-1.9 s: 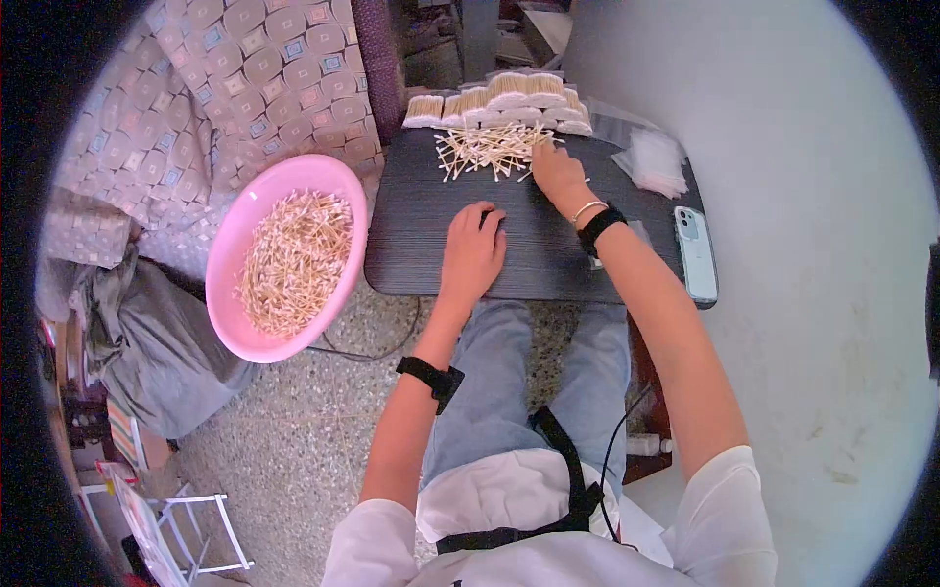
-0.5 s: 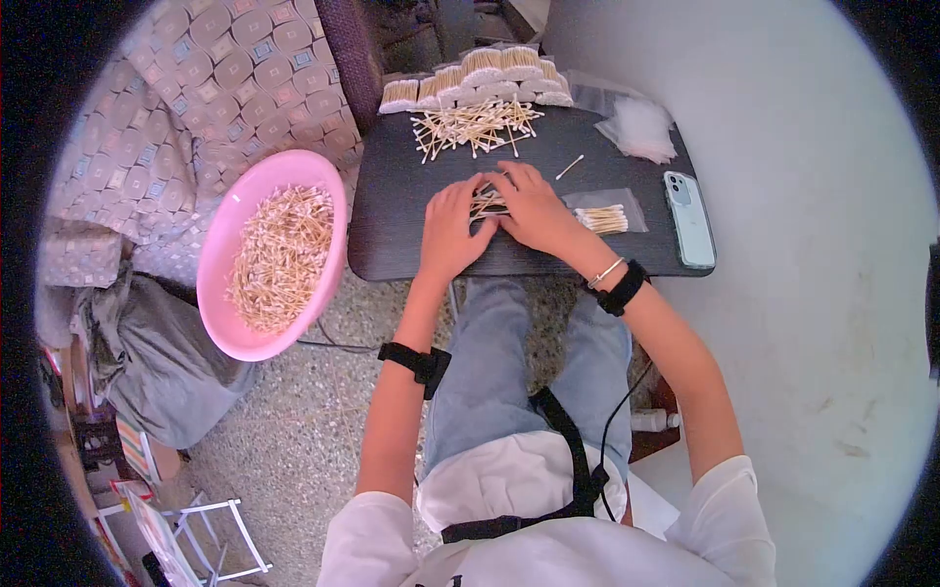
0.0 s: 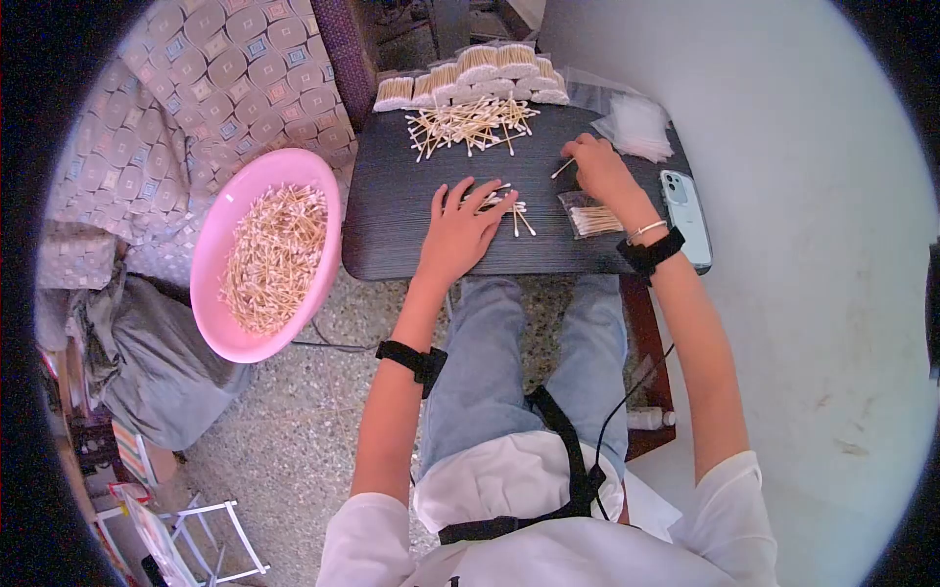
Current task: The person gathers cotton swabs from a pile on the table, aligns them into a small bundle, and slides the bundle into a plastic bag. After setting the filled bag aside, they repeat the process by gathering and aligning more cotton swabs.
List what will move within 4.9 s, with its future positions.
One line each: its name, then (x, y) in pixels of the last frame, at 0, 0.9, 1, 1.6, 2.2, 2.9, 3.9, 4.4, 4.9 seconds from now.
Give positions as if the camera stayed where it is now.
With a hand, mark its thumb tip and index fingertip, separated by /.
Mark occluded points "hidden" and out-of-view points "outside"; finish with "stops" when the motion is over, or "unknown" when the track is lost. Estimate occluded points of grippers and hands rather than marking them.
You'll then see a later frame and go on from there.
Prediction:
small bunch of cotton swabs: (508, 210) (501, 206) (501, 205) (504, 206) (505, 210) (506, 203) (491, 210) (484, 211) (481, 217)
single cotton swab: (564, 167) (523, 184) (523, 184) (523, 184) (523, 184) (523, 184) (502, 175) (494, 187) (489, 195)
left hand: (495, 221)/(513, 195) (487, 207)/(478, 166) (486, 206)/(478, 166) (486, 210)/(492, 174) (494, 219)/(512, 199) (488, 212)/(497, 187) (494, 217)/(464, 166) (490, 220)/(469, 199) (485, 226)/(471, 203)
right hand: (580, 166)/(574, 158) (680, 531)/(616, 526) (695, 553)/(637, 565) (544, 294)/(533, 266) (533, 228)/(542, 197) (541, 213)/(540, 205) (516, 184)/(516, 182) (511, 193)/(510, 188) (504, 195)/(504, 191)

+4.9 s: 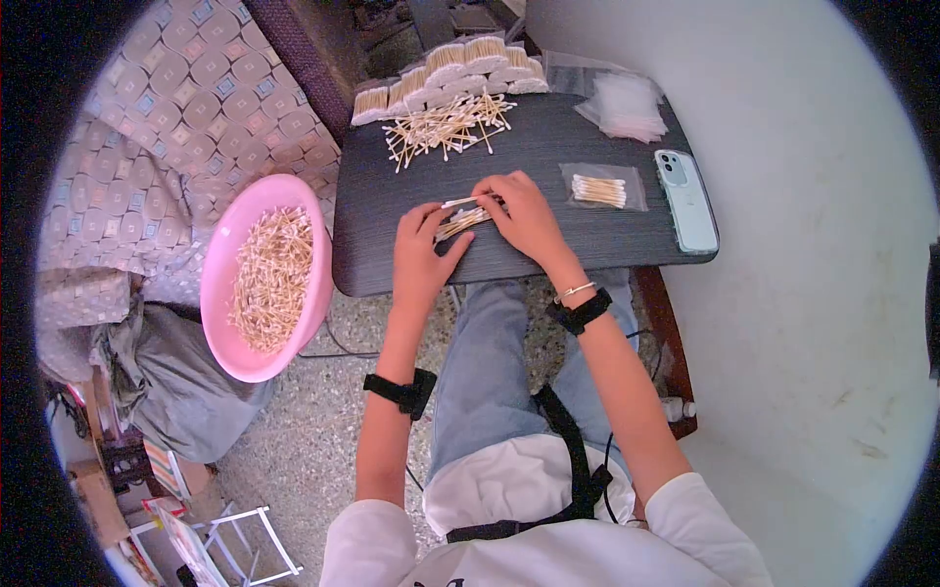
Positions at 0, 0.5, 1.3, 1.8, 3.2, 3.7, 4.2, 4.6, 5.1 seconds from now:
single cotton swab: (466, 200) (474, 196) (466, 204) hidden (492, 171) stops
left hand: (465, 232)/(448, 210) (447, 235)/(447, 217) (451, 240)/(451, 227) (449, 230)/(444, 221) (446, 194)/(444, 190) (446, 192)/(446, 183) (442, 189)/(439, 184) stops
right hand: (481, 198)/(482, 193) (492, 191)/(487, 187) (471, 218)/(473, 211) (466, 230)/(470, 213) (505, 178)/(501, 172) stops

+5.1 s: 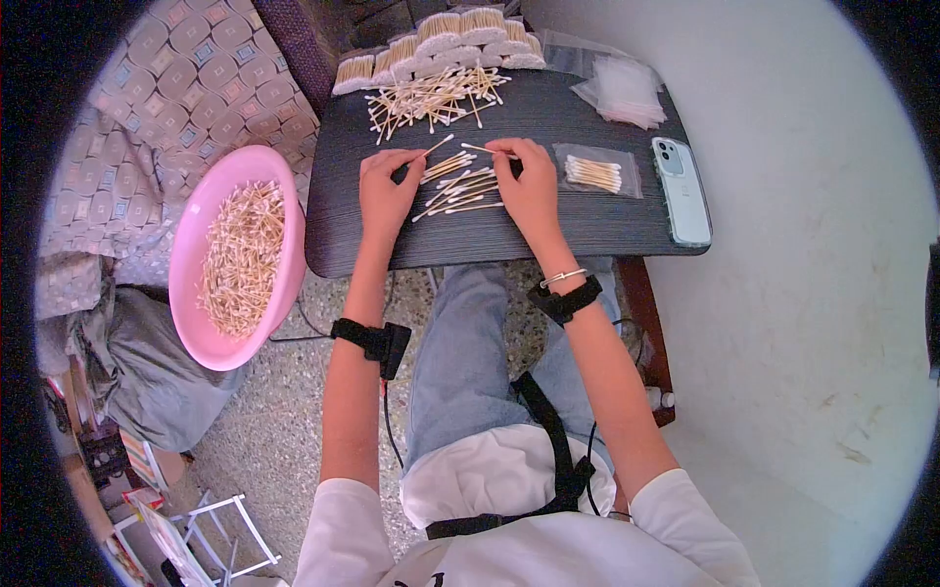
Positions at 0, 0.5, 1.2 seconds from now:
left hand: (422, 163)/(422, 154) (435, 172)/(444, 154) (433, 166)/(437, 150)
right hand: (498, 152)/(492, 148) (494, 156)/(487, 151) (480, 170)/(470, 158)

